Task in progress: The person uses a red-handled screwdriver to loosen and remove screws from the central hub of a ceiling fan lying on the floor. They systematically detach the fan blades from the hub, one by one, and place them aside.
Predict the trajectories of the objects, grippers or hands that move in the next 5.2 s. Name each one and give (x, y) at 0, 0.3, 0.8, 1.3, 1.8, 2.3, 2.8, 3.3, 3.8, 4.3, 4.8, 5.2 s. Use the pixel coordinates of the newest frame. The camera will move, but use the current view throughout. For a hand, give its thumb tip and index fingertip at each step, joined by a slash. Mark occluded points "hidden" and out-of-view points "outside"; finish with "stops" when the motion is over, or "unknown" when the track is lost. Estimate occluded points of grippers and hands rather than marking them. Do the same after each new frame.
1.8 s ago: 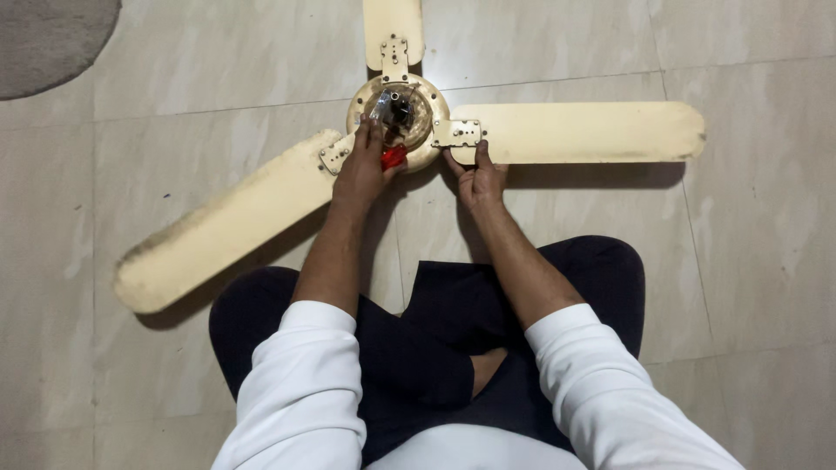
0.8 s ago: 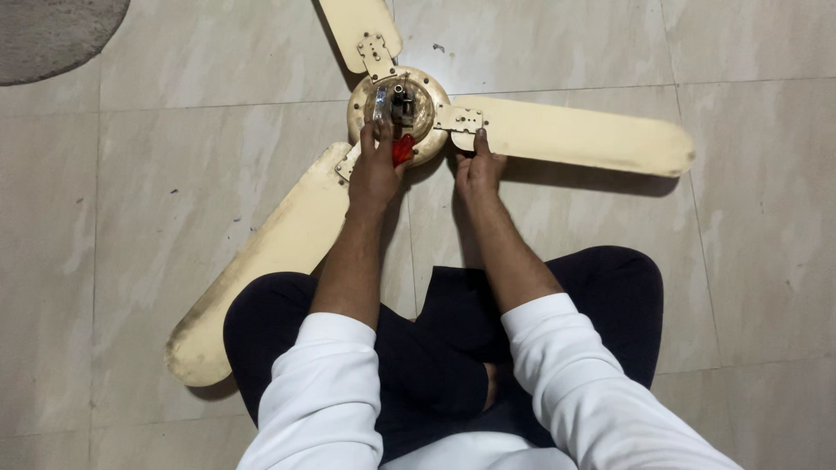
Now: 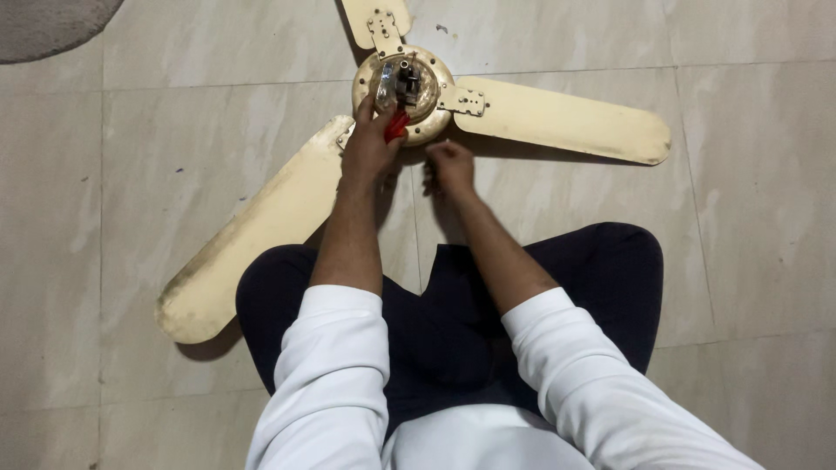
cream ceiling fan with round motor hub: (404, 94) (405, 92) (401, 88) (390, 80) stops
red-handled screwdriver: (393, 129) (397, 128) (411, 120) (434, 124) (434, 124) (429, 122) (434, 119) (423, 108) (409, 101) (413, 99) (411, 92) (419, 101)
small metal screw: hidden hidden (449, 123) (439, 67) hidden hidden hidden hidden (433, 78) (435, 76) (437, 73) (435, 83)
left hand: (406, 139)/(393, 104) (408, 139)/(400, 109) (419, 131)/(415, 107) (435, 135)/(433, 107) (434, 134)/(432, 112) (436, 136)/(432, 109) (441, 135)/(432, 98) (443, 113)/(434, 114) (436, 102)/(429, 96) (434, 102)/(433, 97) (431, 97)/(426, 83) (439, 109)/(434, 107)
right hand: (430, 151)/(427, 154) (396, 171)/(391, 162) (456, 132)/(454, 119) (442, 80)/(442, 66) (442, 86)/(440, 71) (441, 86)/(440, 71) (440, 91)/(439, 76) (446, 88)/(444, 80) (441, 77)/(441, 70) (447, 66)/(443, 71) (438, 67)/(445, 65) (438, 79)/(442, 73)

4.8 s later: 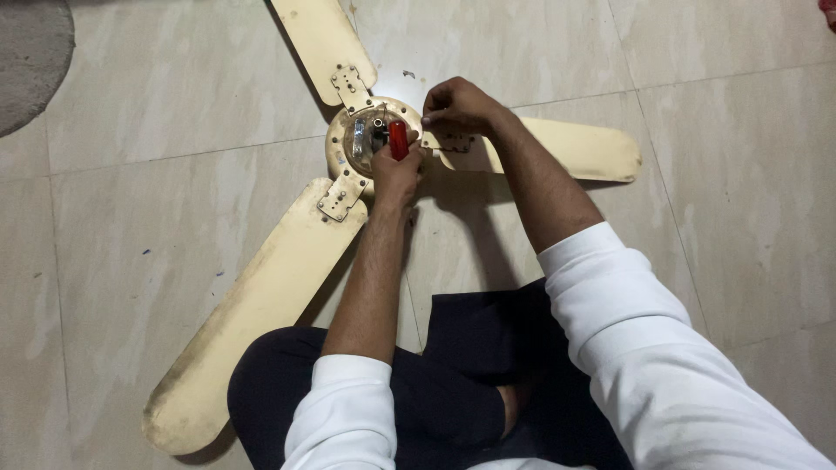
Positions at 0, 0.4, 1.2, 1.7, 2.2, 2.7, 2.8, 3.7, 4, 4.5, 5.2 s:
cream fan blade with bracket: (551, 149) (544, 152) (545, 149) (549, 151) (549, 149) (550, 150) (550, 149) (558, 173) (566, 165) (582, 160) (579, 173)
left hand: (420, 152)/(413, 137) (428, 161)/(422, 159) (417, 161)/(413, 154) (412, 155)/(411, 153) (410, 159)/(408, 158) stops
right hand: (424, 123)/(429, 120) (423, 132)/(426, 126) (420, 127)/(421, 123) (422, 139)/(422, 131) (427, 127)/(422, 125) (430, 133)/(428, 134) (428, 129)/(427, 129) (430, 137)/(433, 137) (434, 129)/(439, 136) (437, 116)/(446, 125) (421, 138)/(435, 115)

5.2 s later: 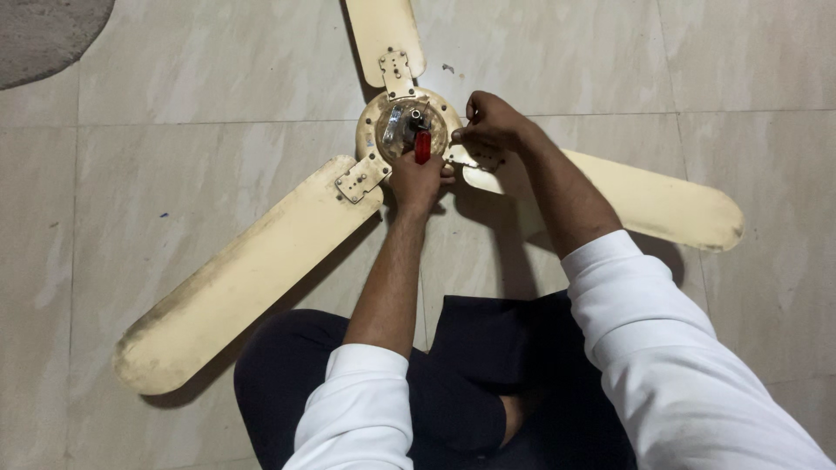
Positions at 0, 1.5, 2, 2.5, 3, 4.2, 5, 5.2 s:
cream fan blade with bracket: (609, 195) (580, 217) (590, 217) (602, 208) stops
red-handled screwdriver: (422, 154) (421, 153) (425, 155) (458, 146) (499, 105) (485, 102) (484, 115) (478, 120)
left hand: (437, 157)/(439, 159) (435, 157)/(434, 154) (440, 160)/(437, 152) (458, 168)/(455, 137) (455, 166)/(452, 144) (458, 198)/(452, 144) (462, 201)/(455, 144) (467, 198)/(454, 143)
right hand: (454, 137)/(470, 117) (449, 132)/(458, 130) (454, 132)/(457, 121) (485, 152)/(480, 127) (513, 101)/(522, 79) (485, 104)/(491, 67) (486, 83)/(499, 96) (473, 124)/(472, 110)

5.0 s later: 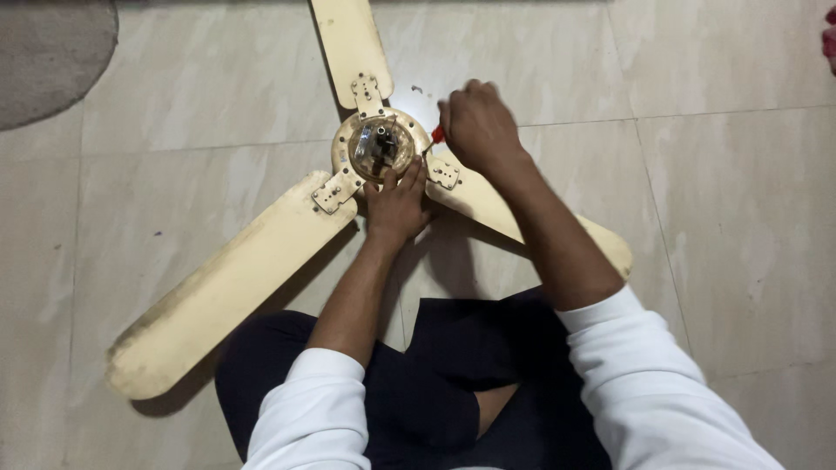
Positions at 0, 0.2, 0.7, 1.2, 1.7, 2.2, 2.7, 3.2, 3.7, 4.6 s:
left hand: (433, 216)/(422, 162) (437, 213)/(421, 161) (441, 219)/(421, 167) (445, 217)/(423, 170) (440, 226)/(420, 174) (443, 225)/(422, 175) (437, 225)/(423, 178) (434, 219)/(427, 169) (437, 223)/(426, 169) (427, 202)/(426, 184)
right hand: (437, 103)/(453, 115) (428, 141)/(427, 129) (445, 123)/(455, 127) (426, 134)/(429, 114) (423, 121)/(437, 99) (412, 117)/(432, 119) (441, 134)/(440, 118) (423, 110)/(437, 102) (442, 129)/(446, 112) (423, 122)/(428, 114)

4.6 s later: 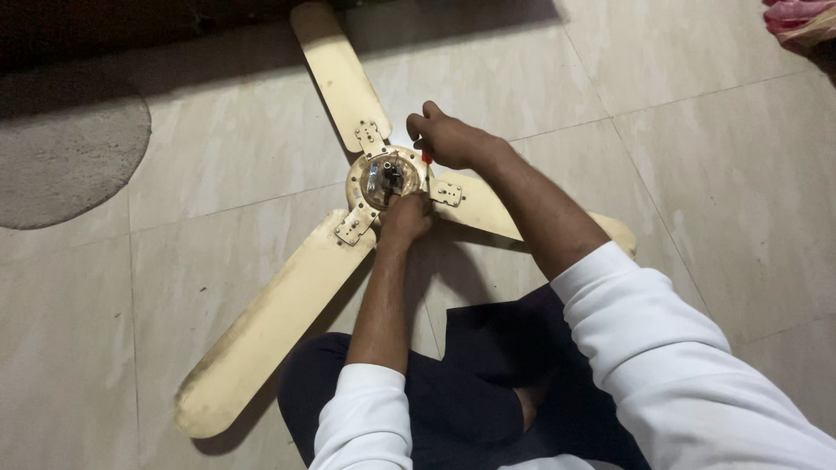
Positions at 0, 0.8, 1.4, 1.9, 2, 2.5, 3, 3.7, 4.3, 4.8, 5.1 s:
red-handled screwdriver: (427, 157) (430, 156) (429, 158) (421, 140) (413, 150) (422, 151) (427, 121) hidden hidden (453, 151) hidden
left hand: (431, 220)/(428, 203) (444, 162)/(422, 127) (428, 154)/(424, 128) (418, 148)/(421, 128) (416, 146)/(415, 126) (432, 141)/(426, 129) (438, 131)/(436, 107) (450, 152)/(446, 132) (448, 141)/(447, 121) (451, 143)/(456, 122) (468, 149)/(475, 126)
right hand: (416, 145)/(419, 138) (418, 139)/(448, 153) (437, 141)/(438, 144) (410, 142)/(435, 147) (411, 146)/(411, 152) (478, 140)/(470, 141) (647, 25)/(645, 30) (714, 30)/(709, 40) (757, 4)/(745, 4) (465, 178)/(467, 135) (453, 171)/(449, 144)

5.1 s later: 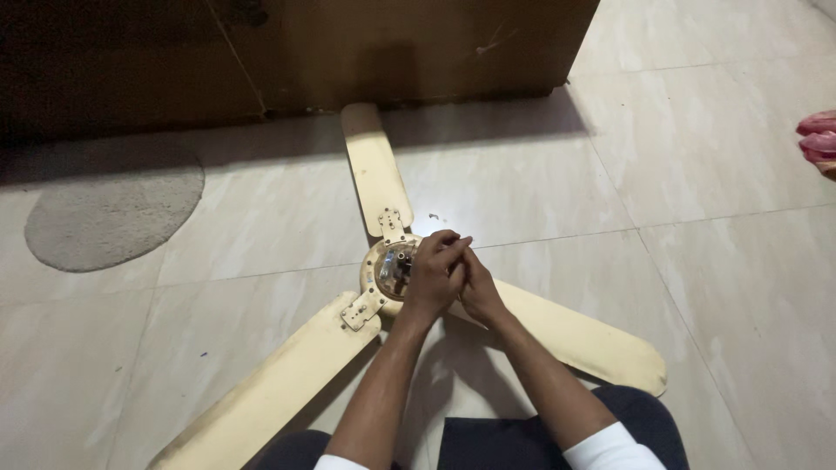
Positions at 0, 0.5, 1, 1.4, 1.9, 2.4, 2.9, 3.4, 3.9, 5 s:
red-handled screwdriver: hidden hidden hidden (446, 254) (456, 255) (446, 255) (441, 260) (448, 257) (442, 251) (507, 314)
left hand: (461, 260)/(470, 241) (446, 253)/(447, 229) (448, 252)/(449, 232) (453, 256)/(446, 233) (450, 263)/(462, 230) (442, 254)/(449, 230) (456, 251)/(453, 237) (446, 263)/(463, 238) (442, 249)/(441, 234) (376, 355)/(369, 347)
right hand: (454, 272)/(452, 246) (444, 271)/(438, 250) (441, 268)/(441, 257) (444, 262)/(448, 252) (449, 266)/(440, 251) (446, 270)/(439, 243) (442, 265)/(448, 259) (454, 262)/(446, 248) (443, 262)/(441, 244) (518, 319)/(528, 313)

